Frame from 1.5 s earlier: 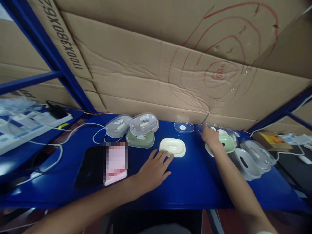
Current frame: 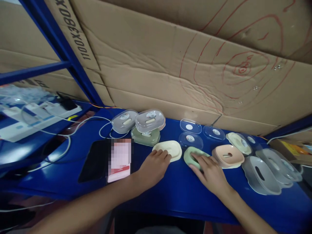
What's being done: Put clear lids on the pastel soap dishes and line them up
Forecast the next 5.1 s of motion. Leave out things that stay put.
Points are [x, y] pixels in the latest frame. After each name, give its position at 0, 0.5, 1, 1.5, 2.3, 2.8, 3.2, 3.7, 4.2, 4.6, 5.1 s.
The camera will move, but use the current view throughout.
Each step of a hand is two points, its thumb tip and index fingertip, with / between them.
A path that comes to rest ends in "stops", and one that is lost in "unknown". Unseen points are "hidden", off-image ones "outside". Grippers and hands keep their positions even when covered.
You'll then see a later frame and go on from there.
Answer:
green soap dish: [196, 158] [177, 159] [173, 154] [174, 153] [174, 150] [172, 146] [173, 138] stops
clear lid with sticker: [190, 140] [190, 140] [190, 138] [180, 146] [175, 147] [172, 143] [173, 136] stops
clear lid with sticker: [191, 126] [191, 126] [191, 126] [191, 126] [191, 126] [192, 129] [195, 144] [206, 164] [188, 167] [178, 156] [178, 147]
peach soap dish: [228, 155] [228, 155] [228, 155] [228, 155] [228, 155] [228, 155] [228, 155] [228, 155] [228, 155] [227, 155] [192, 158]
left hand: [167, 161]/[168, 161] [176, 174]/[182, 164] [168, 165]/[169, 162] [167, 160]/[175, 148] [172, 159]/[174, 143] [168, 151]/[173, 143] [177, 162]/[178, 141] [180, 182]/[186, 168] [183, 189]/[189, 161] [176, 172]/[181, 155] [176, 161]/[179, 144]
right hand: [189, 167]/[189, 156] [178, 178]/[176, 163] [189, 159]/[183, 147] [189, 157]/[185, 146] [184, 159]/[175, 149] [189, 141]/[188, 132] [203, 154]/[201, 152] [215, 168]/[210, 159] [192, 169]/[184, 162] [225, 166]/[223, 155] [193, 175]/[186, 164]

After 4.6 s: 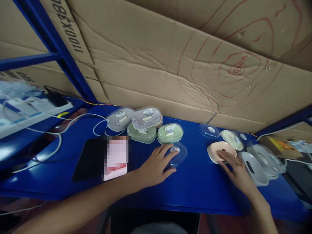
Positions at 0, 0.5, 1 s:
clear lid with sticker: [176, 153] [177, 144] [176, 144]
peach soap dish: [222, 151] [189, 155] [183, 156]
cream soap dish base: hidden [219, 154] [209, 160]
left hand: [174, 168]/[179, 152] [174, 158]/[177, 141] [171, 156]/[176, 144]
right hand: [220, 162]/[218, 152] [191, 171]/[184, 160] [207, 173]/[203, 163]

